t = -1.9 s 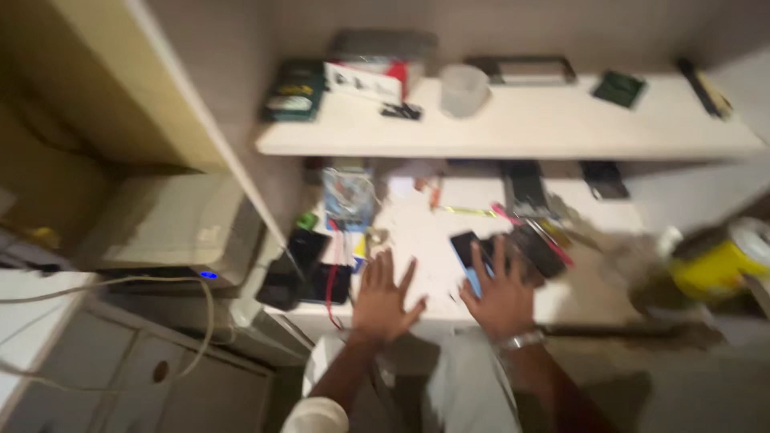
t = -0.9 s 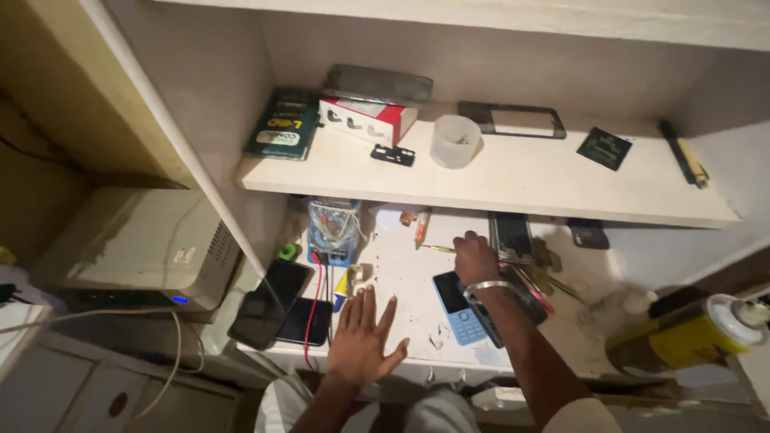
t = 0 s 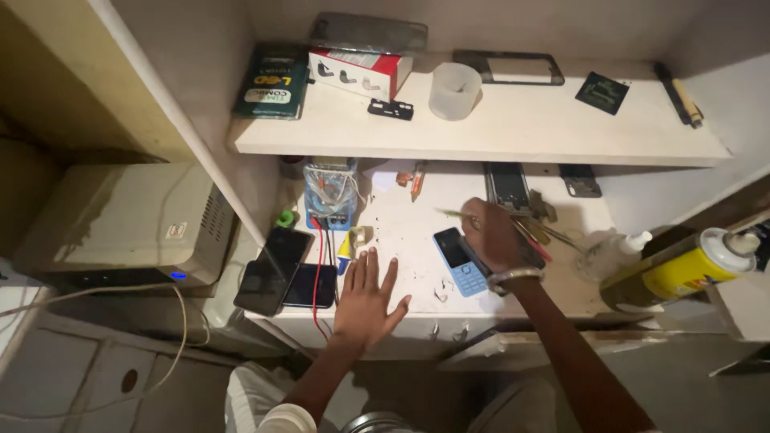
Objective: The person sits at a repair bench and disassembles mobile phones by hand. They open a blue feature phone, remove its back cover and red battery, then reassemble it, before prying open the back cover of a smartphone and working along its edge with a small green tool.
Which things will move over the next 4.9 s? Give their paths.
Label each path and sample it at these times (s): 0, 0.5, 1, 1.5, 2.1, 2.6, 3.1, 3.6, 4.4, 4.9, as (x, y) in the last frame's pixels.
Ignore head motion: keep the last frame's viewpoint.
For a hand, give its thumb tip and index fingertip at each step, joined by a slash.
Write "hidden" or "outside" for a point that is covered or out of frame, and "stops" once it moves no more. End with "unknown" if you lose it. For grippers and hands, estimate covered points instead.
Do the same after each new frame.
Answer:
blue feature phone: (460, 262) (460, 262) (460, 262) (450, 252) (470, 235) (473, 243) (471, 247) (464, 257) (463, 263) (454, 257)
blue phone back cover: hidden hidden hidden hidden (465, 236) (470, 245) (468, 249) (461, 260) (462, 266) (453, 262)
small yellow-green screwdriver: (455, 214) (469, 220) (448, 210) stops
small dark scrap of tape: hidden hidden hidden hidden (475, 209) (485, 218) hidden hidden (386, 235) (394, 233)
left hand: (407, 297)/(393, 259) (401, 302)/(389, 263) (400, 303)/(387, 264) (411, 294)/(402, 266) (471, 281)/(450, 240) (465, 297)/(447, 241) (469, 241)/(466, 219) (457, 242)/(451, 242) (390, 233)/(387, 236) (438, 293)/(430, 269)
right hand: (462, 219)/(464, 217) (477, 219)/(475, 211) (453, 214)/(457, 204) (433, 252)/(445, 224) (488, 223)/(466, 201) (500, 231)/(464, 209) (486, 240)/(464, 223) (477, 248)/(458, 231) (485, 251)/(459, 234) (479, 244)/(446, 233)

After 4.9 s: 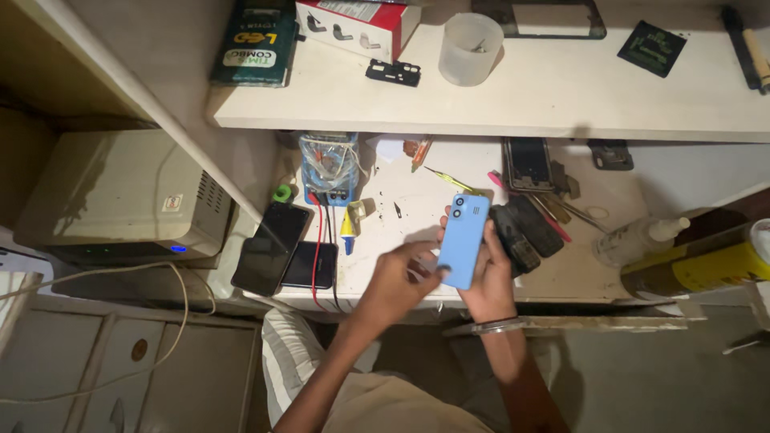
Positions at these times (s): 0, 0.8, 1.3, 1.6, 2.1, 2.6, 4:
blue feature phone: (462, 241) (480, 265) (472, 273) (468, 273) (465, 277) (449, 276) (420, 264)
left hand: (444, 274)/(437, 247) (460, 298)/(471, 272) (444, 307)/(466, 289) (443, 301)/(463, 293) (441, 291)/(453, 305) (426, 273)/(434, 252) (417, 266)/(418, 232)
right hand: (491, 222)/(456, 208) (492, 250)/(492, 235) (481, 247)/(479, 236) (479, 250)/(475, 238) (472, 252)/(473, 238) (445, 261)/(464, 242) (427, 305)/(435, 284)

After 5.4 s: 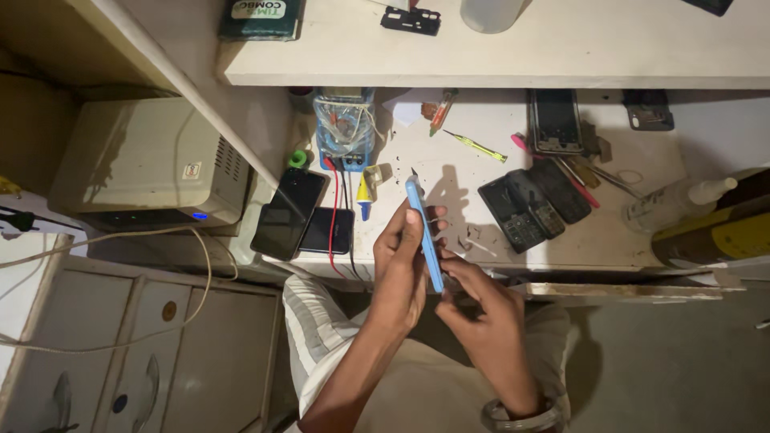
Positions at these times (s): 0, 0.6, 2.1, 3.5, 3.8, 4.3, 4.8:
blue feature phone: (425, 236) (438, 234) (407, 248) (446, 268) (428, 257) (420, 246) (414, 247)
blue phone back cover: hidden (441, 236) (469, 216) (465, 209) stops
red phone battery: hidden hidden (411, 254) (450, 282) (449, 284) (495, 285) hidden
left hand: (410, 212)/(425, 189) (442, 234)/(434, 199) (390, 222)/(424, 213) (419, 233)/(457, 234) (390, 220)/(448, 216) (378, 206)/(450, 200) (366, 205)/(446, 197)
right hand: (444, 297)/(448, 262) (449, 293)/(459, 255) (482, 255)/(484, 232) (451, 274)/(462, 253) (477, 287)/(492, 270) (520, 269)/(526, 263) (475, 257)/(479, 245)

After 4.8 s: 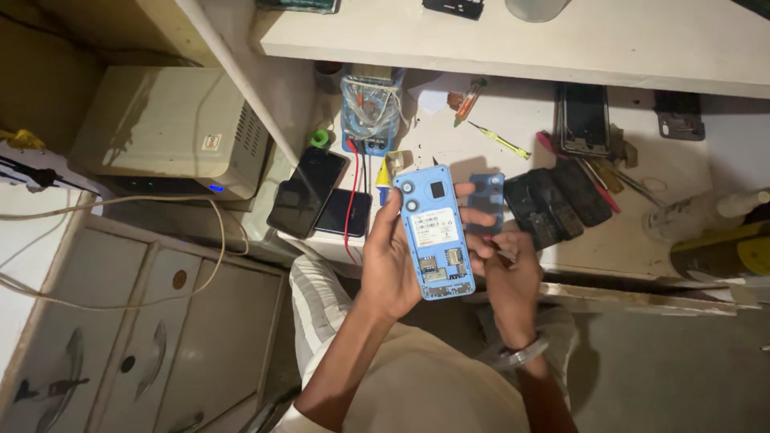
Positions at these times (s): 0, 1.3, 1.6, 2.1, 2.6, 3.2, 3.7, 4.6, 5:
blue feature phone: (434, 233) (440, 233) (461, 222) (471, 220) (470, 214) (467, 213) (466, 214) (476, 217) (476, 210)
pile of black phones: (556, 203) (556, 203) (556, 203) (556, 203) (556, 203) (552, 198) (585, 193) stops
left hand: (390, 187)/(470, 185) (405, 189)/(476, 187) (432, 179)/(493, 182) (454, 181)/(479, 192) (462, 214)/(463, 190) (456, 215)/(460, 190) (456, 215)/(459, 193) (460, 216)/(471, 193) (453, 211)/(465, 191)
right hand: (488, 251)/(493, 239) (504, 229)/(495, 214) (539, 238)/(525, 223) (488, 237)/(494, 217) (483, 236)/(491, 219) (511, 225)/(530, 200) (547, 204)/(565, 185) (492, 227)/(495, 208) (485, 233)/(496, 194)

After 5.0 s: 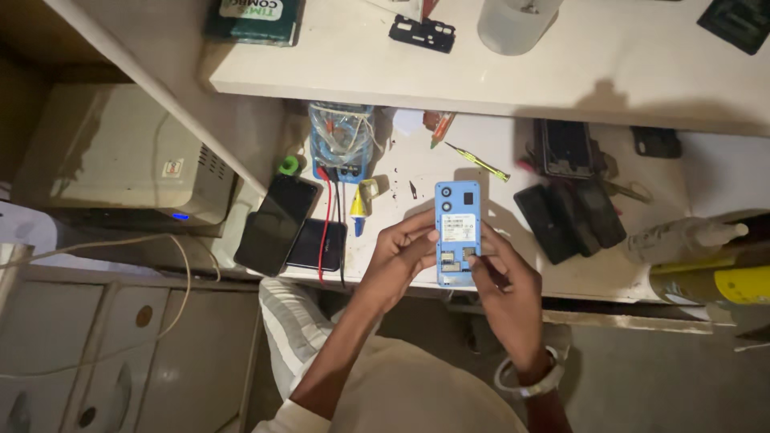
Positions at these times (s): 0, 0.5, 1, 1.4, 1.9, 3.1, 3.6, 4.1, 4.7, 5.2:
blue feature phone: (458, 235) (469, 229) (472, 230) (471, 229) (475, 231) (468, 236) (468, 228) (474, 221) (454, 225) (467, 230)
left hand: (435, 236)/(447, 213) (445, 234)/(454, 208) (449, 238)/(457, 209) (453, 240)/(458, 213) (455, 238)/(462, 225) (446, 227)/(452, 220) (443, 223)/(452, 202) (459, 274)/(455, 195) (465, 248)/(478, 237) (455, 248)/(467, 227)
right hand: (469, 260)/(478, 219) (484, 259)/(496, 222) (478, 255)/(496, 224) (460, 266)/(484, 220) (458, 268)/(487, 223) (476, 268)/(487, 234) (484, 270)/(488, 229) (487, 273)/(495, 225) (454, 277)/(467, 241) (453, 277)/(483, 238)

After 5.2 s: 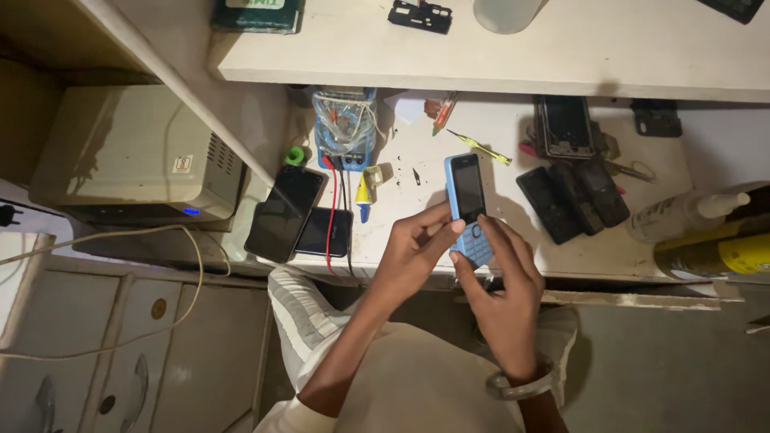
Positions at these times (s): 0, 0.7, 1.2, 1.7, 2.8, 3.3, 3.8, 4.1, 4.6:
blue feature phone: (469, 209) (469, 210) (469, 214) (466, 218) (478, 228) (477, 231) (475, 234) (477, 236) (471, 237)
left hand: (458, 227)/(469, 207) (453, 226)/(469, 208) (448, 219)/(461, 223) (443, 212)/(450, 233) (467, 236)/(466, 220) (467, 224)/(465, 221) (460, 215)/(463, 216) (449, 207)/(461, 214) (439, 202)/(452, 217)
right hand: (456, 255)/(485, 215) (457, 254)/(484, 215) (455, 261)/(480, 222) (450, 264)/(475, 223) (495, 257)/(484, 243) (496, 254)/(484, 245) (496, 256)/(480, 246) (496, 257)/(482, 246) (492, 261)/(477, 251)

